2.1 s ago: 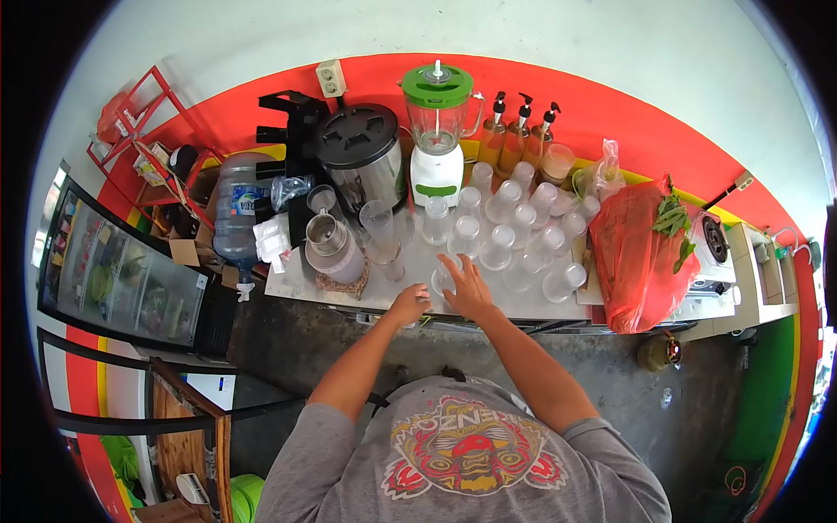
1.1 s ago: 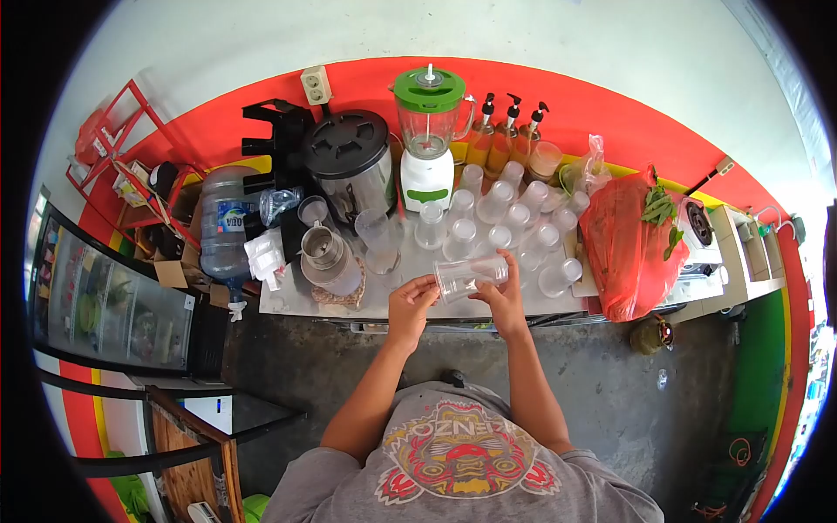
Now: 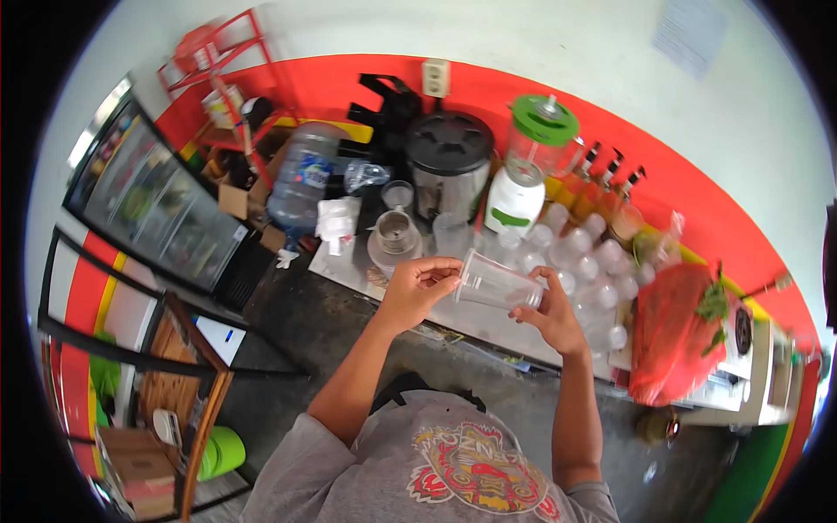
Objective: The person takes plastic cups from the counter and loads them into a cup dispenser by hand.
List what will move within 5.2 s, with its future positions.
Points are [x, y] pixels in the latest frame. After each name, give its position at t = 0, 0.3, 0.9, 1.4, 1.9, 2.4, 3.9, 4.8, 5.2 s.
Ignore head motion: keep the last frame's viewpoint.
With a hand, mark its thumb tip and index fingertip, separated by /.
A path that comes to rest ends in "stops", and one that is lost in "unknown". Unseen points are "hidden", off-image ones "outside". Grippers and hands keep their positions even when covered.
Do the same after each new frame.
stack of clear plastic cups: [500, 285] [459, 232] [358, 134] [348, 126] [364, 130] [375, 133] [375, 142] stops
stack of clear plastic cups: [528, 270] [528, 270] [528, 270] [528, 270] [528, 270] [528, 270] [528, 270] [548, 267] [564, 275]
left hand: [457, 281]/[461, 266] [419, 233]/[428, 213] [334, 149]/[336, 126] [351, 147]/[360, 138] [351, 147]/[360, 130] [353, 149]/[363, 140] [505, 273]/[520, 253] [511, 275]/[516, 249] [536, 271]/[541, 249]
right hand: [513, 312]/[529, 277] [477, 273]/[486, 229] [382, 159]/[362, 133] [342, 144]/[351, 118] [363, 147]/[367, 119] [376, 150]/[380, 137] [544, 290]/[553, 281] [554, 273]/[574, 251] [581, 291]/[595, 272]

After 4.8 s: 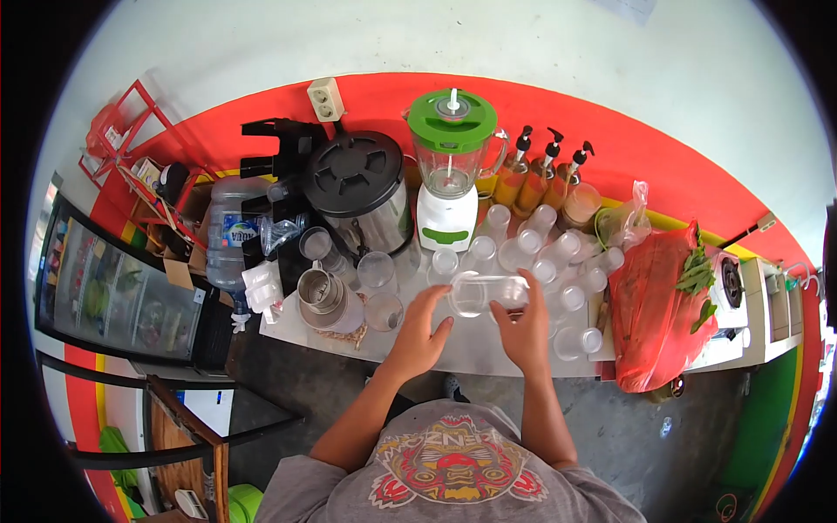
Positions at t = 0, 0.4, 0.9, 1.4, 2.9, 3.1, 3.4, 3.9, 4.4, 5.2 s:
stack of clear plastic cups: [490, 294] [510, 309] [507, 303] [498, 305] [541, 320] [506, 313] [464, 310] [333, 269] [249, 213] [250, 189]
left hand: [448, 318]/[447, 286] [467, 322]/[470, 290] [458, 322]/[458, 283] [455, 320]/[448, 294] [480, 371]/[460, 299] [477, 360]/[457, 281] [439, 354]/[418, 281] [315, 302]/[312, 230] [246, 242]/[252, 189] [260, 217]/[270, 185]
right hand: [496, 305]/[517, 272] [530, 327]/[546, 295] [522, 318]/[543, 284] [509, 316]/[531, 283] [523, 331]/[529, 304] [503, 329]/[490, 296] [454, 329]/[453, 289] [367, 299]/[372, 241] [255, 230]/[267, 196] [230, 218]/[236, 185]

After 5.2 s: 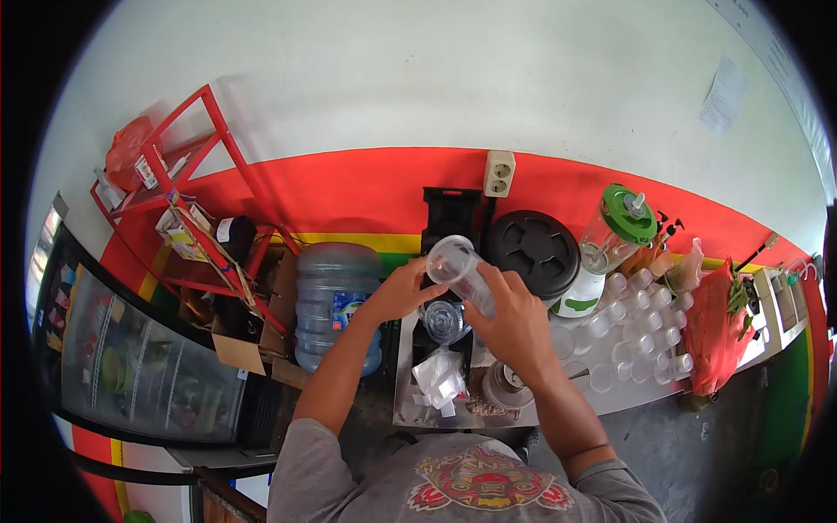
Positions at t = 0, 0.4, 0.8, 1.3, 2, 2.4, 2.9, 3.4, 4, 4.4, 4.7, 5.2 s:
stack of clear plastic cups: [462, 272] [448, 271] [451, 271] [443, 269] [442, 264] [441, 261] [453, 271] stops
stack of clear plastic cups: [609, 366] [609, 366] [609, 366] [609, 366] [609, 366] [609, 366] [609, 366] [609, 366] [609, 366] [630, 333] [640, 341] [639, 349]
left hand: [446, 302]/[441, 263] [444, 298]/[438, 256] [443, 298]/[431, 259] [444, 294]/[425, 264] [442, 294]/[428, 269] [442, 293]/[429, 271] [469, 308]/[452, 285] [595, 357]/[594, 344] [648, 365]/[648, 354] [639, 368]/[638, 354] [653, 360]/[648, 342] [659, 364]/[661, 346]
right hand: [471, 310]/[482, 270] [459, 305]/[468, 268] [466, 290]/[470, 257] [455, 288]/[464, 248] [449, 278]/[445, 269] [447, 278]/[444, 266] [491, 304]/[492, 275] [635, 363]/[634, 353] [646, 360]/[653, 331] [663, 344]/[671, 320] [683, 349]/[685, 325] [681, 356]/[681, 334]

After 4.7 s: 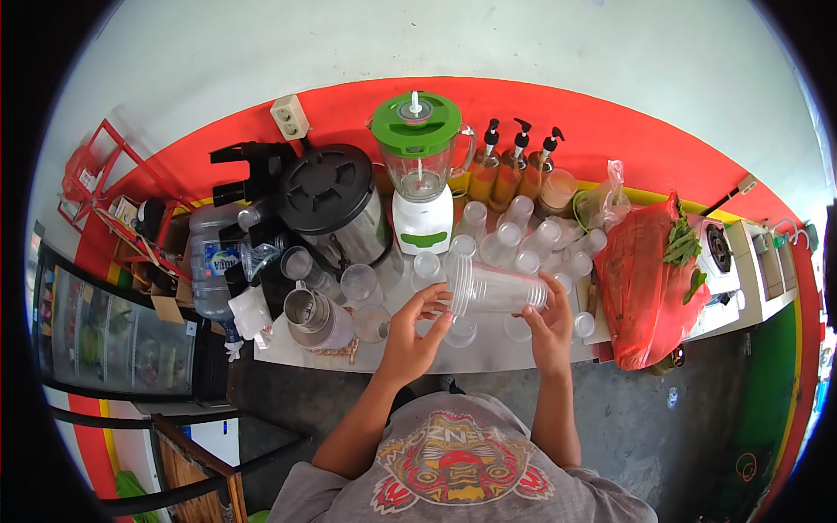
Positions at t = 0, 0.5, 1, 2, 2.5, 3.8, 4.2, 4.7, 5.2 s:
stack of clear plastic cups: [496, 288] [490, 298] [476, 306] [484, 316] [500, 308] [488, 294] [450, 289] [361, 288] [308, 269]
left hand: [448, 316]/[446, 290] [444, 324]/[445, 298] [437, 326]/[427, 291] [442, 365]/[428, 319] [436, 370]/[415, 337] [430, 367]/[414, 343] [405, 326]/[398, 307] [319, 325]/[319, 317] [264, 297]/[268, 290]
right hand: [522, 308]/[540, 272] [517, 318]/[531, 285] [502, 326]/[524, 284] [492, 333]/[519, 291] [506, 318]/[536, 288] [487, 300]/[514, 272] [459, 301]/[483, 262] [362, 299]/[381, 252] [319, 282]/[338, 238]

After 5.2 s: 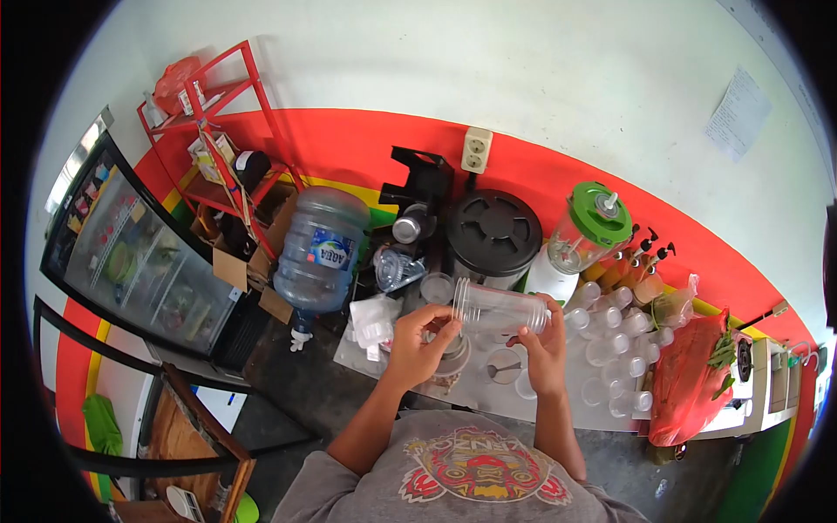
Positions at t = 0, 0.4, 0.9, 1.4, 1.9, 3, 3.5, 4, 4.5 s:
stack of clear plastic cups: [501, 310] [438, 246] [422, 232] [421, 228] [406, 217] [406, 222] stops
left hand: [458, 325]/[459, 318] [391, 278]/[390, 259] [374, 255]/[373, 231] [381, 218]/[392, 210] [377, 226]/[385, 219] [376, 239]/[370, 219] [508, 339]/[515, 318] [535, 369]/[539, 360] [536, 392]/[539, 388]
right hand: [519, 327]/[538, 292] [440, 272]/[469, 230] [419, 256]/[434, 220] [409, 249]/[416, 210] [403, 234]/[389, 210] [389, 250]/[412, 211] [536, 353]/[550, 317] [566, 352]/[582, 321] [571, 346]/[584, 330]

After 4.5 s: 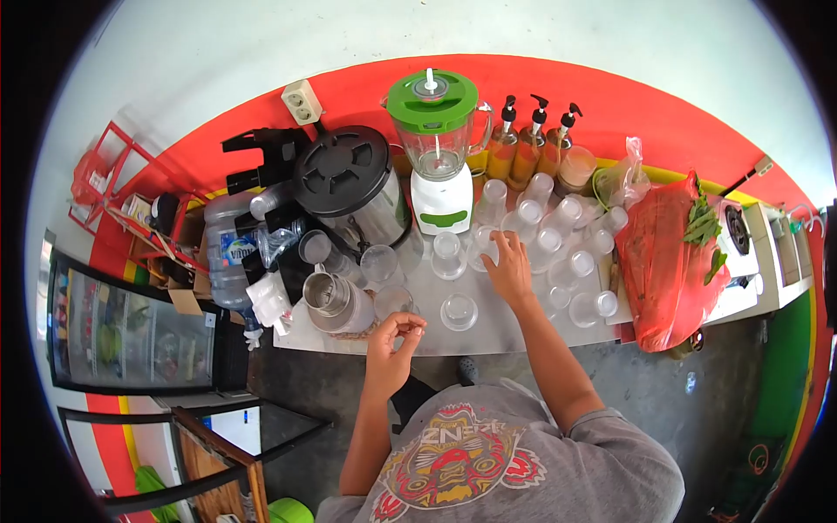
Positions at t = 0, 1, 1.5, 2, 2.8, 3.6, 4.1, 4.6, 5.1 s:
stack of clear plastic cups: [485, 248] [516, 272] [503, 277] [404, 262] [270, 229] [265, 212] [241, 203] [247, 199] [263, 194]
left hand: [418, 329]/[421, 323] [478, 296]/[479, 280] [461, 303]/[464, 289] [359, 297]/[361, 280] [250, 270]/[243, 256] [248, 220]/[247, 211] [244, 223]/[238, 202] [245, 223]/[246, 210] [243, 224]/[249, 211]
right hand: [484, 260]/[492, 237] [547, 277]/[556, 254] [535, 290]/[531, 257] [436, 267]/[435, 233] [281, 249]/[276, 212] [258, 241]/[247, 212] [246, 233]/[229, 210] [248, 221]/[234, 197] [255, 218]/[249, 200]

